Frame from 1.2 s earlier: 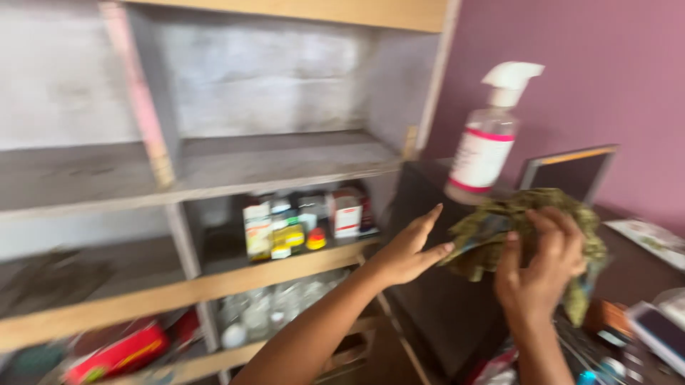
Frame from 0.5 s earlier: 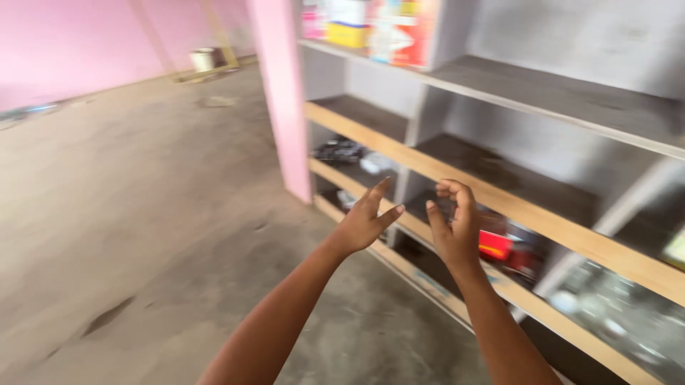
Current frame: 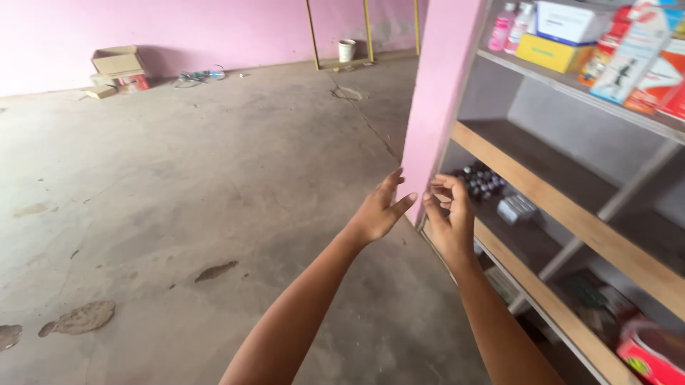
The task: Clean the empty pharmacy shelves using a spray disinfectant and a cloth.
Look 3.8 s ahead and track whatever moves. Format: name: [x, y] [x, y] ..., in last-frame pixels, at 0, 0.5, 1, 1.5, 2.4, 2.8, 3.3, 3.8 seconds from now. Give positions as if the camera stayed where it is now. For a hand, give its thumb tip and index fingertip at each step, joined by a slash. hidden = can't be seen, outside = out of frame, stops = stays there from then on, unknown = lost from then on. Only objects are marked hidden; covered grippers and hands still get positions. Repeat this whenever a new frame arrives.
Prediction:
white and blue medicine box with runner silhouette: [632, 53] [632, 53] [632, 53] [607, 34] outside outside outside outside
orange and white Polybion box: [659, 79] [659, 79] [659, 79] [634, 92] outside outside outside outside
left hand: [416, 195]/[398, 167] [466, 112]/[459, 97] [533, 133]/[551, 111] [581, 164]/[599, 127] outside outside outside outside
right hand: [425, 193]/[435, 176] [489, 118]/[503, 106] [582, 150]/[620, 157] [615, 169]/[650, 178] outside outside outside outside

